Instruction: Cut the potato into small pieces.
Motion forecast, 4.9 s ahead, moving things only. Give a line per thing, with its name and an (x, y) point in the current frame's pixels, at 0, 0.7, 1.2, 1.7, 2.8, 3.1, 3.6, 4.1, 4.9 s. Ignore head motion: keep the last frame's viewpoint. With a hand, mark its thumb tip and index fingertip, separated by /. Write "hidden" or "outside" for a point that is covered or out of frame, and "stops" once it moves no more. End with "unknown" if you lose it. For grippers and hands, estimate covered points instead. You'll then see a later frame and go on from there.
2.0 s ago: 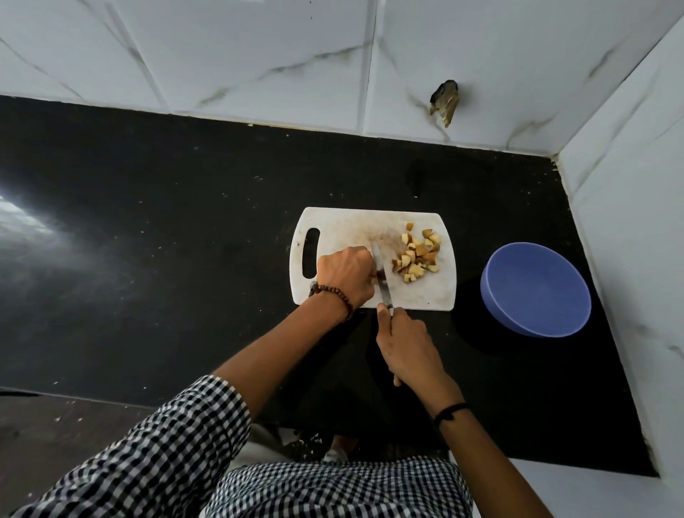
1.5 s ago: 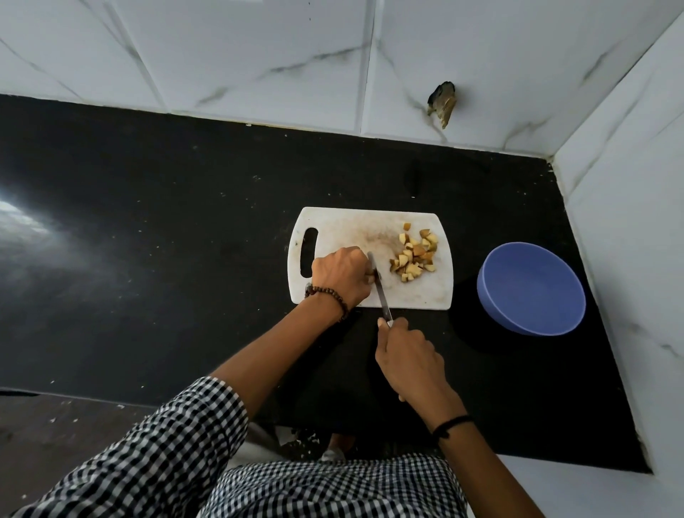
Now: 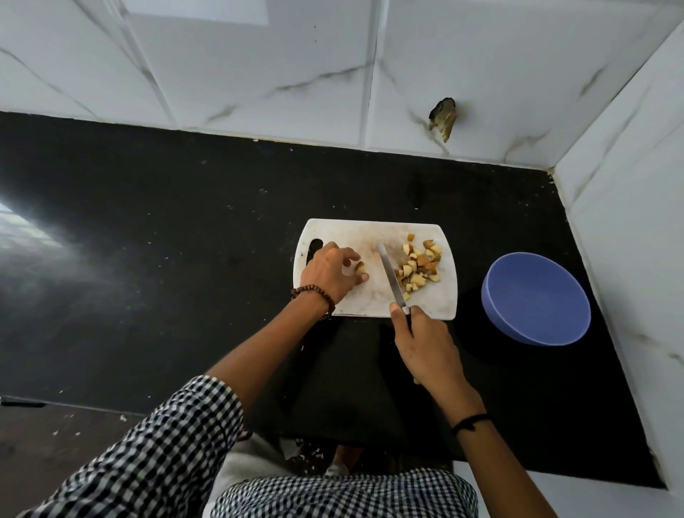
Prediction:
black-handled kitchen knife: (403, 305) (384, 298) (376, 291) (389, 321) (415, 321) (413, 316) (400, 303) (397, 303) (390, 298)
potato chunk: (359, 267) (363, 273) (363, 271) (361, 271) (377, 275) stops
left hand: (365, 272)/(357, 255) (359, 270)/(362, 266) (359, 272)/(363, 268) (360, 272)/(362, 267) (376, 267)/(378, 263) (378, 269)/(377, 257) (377, 276)/(373, 265) stops
right hand: (393, 302)/(397, 326) (376, 297)/(383, 314) (370, 296)/(382, 305) (383, 324)/(395, 339) (405, 319)/(407, 349) (404, 313)/(405, 344) (391, 301)/(393, 329) (389, 301)/(392, 325) (382, 295)/(385, 320)

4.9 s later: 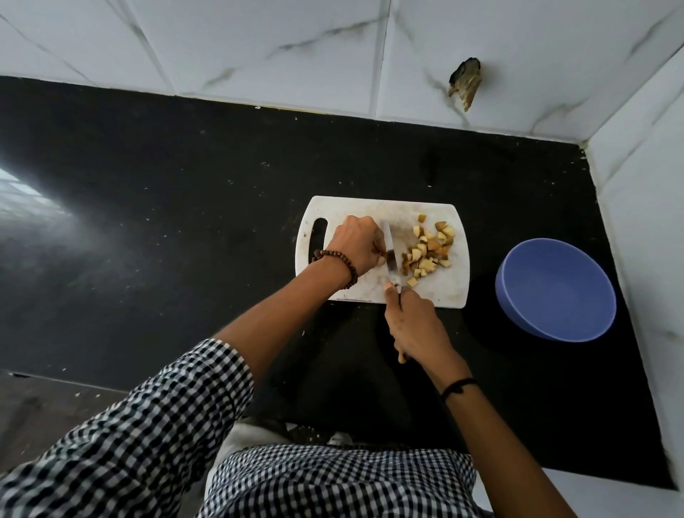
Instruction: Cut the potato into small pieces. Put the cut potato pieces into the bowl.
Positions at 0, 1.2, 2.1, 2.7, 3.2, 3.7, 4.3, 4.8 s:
black-handled kitchen knife: (397, 284) (398, 299) (381, 293) (396, 329) (419, 327) (356, 266) (352, 270) (352, 270)
potato chunk: (384, 257) (367, 264) (367, 263) (367, 263) (381, 272) hidden hidden hidden
pile of diced potato pieces: (429, 250) (429, 250) (429, 250) (429, 250) (429, 250) (429, 250) (429, 250) (418, 259)
left hand: (382, 257)/(381, 249) (367, 261)/(367, 250) (360, 260)/(363, 259) (363, 261)/(363, 261) (375, 269)/(381, 265) (327, 254)/(332, 248) (346, 246)/(352, 236) (383, 281)/(392, 237)
right hand: (387, 282)/(390, 307) (388, 300)/(390, 325) (370, 290)/(377, 318) (387, 334)/(395, 355) (407, 332)/(408, 361) (343, 273)/(359, 278) (384, 245)/(396, 252) (421, 230)/(410, 219)

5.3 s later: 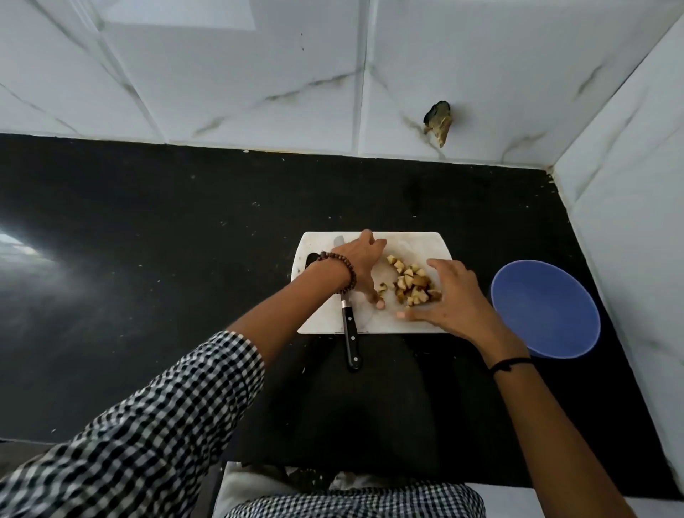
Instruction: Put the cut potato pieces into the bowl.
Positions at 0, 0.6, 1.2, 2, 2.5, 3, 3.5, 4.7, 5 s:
pile of diced potato pieces: (411, 283) (409, 279) (420, 263) (534, 322) (527, 325) stops
left hand: (378, 304)/(382, 246) (394, 297)/(402, 267) (408, 274)/(413, 259) (534, 307)/(542, 291) (503, 282)/(514, 275) (381, 290)/(384, 261) (389, 301)/(387, 268) (388, 293)/(400, 287) (411, 285)/(417, 279)
right hand: (399, 314)/(426, 262) (393, 301)/(409, 264) (412, 289)/(414, 260) (541, 314)/(545, 294) (525, 280)/(520, 271) (422, 289)/(415, 263) (417, 294)/(411, 273) (395, 291)/(403, 284) (413, 283)/(417, 269)

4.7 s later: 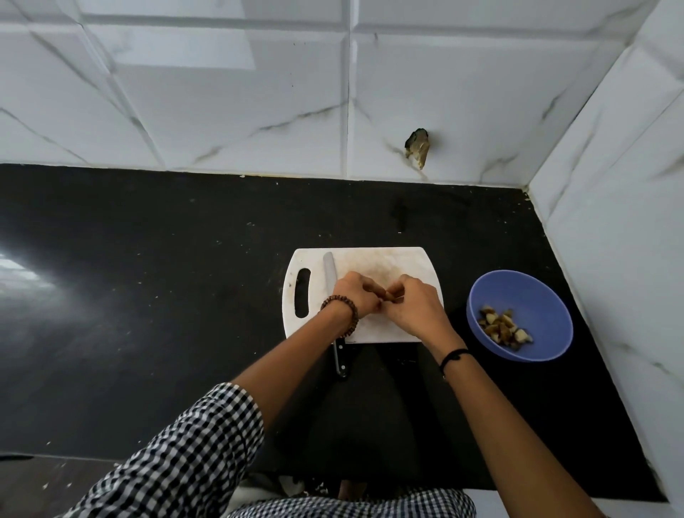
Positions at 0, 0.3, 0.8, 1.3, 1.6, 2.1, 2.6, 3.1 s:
black-handled kitchen knife: (336, 314) (336, 314) (336, 314) (336, 314) (336, 314) (345, 309) (402, 304) (419, 317)
left hand: (373, 304)/(385, 298) (394, 295)/(399, 289) (513, 306)/(513, 300) (460, 293)/(457, 293) (351, 290)/(356, 285) (315, 298)/(321, 292) (357, 298)/(364, 295) (362, 313)/(366, 307)
right hand: (380, 302)/(388, 295) (396, 293)/(400, 280) (530, 301)/(521, 296) (476, 287)/(471, 280) (369, 296)/(375, 290) (335, 318)/(350, 308) (395, 309)/(407, 305) (413, 317)/(431, 312)

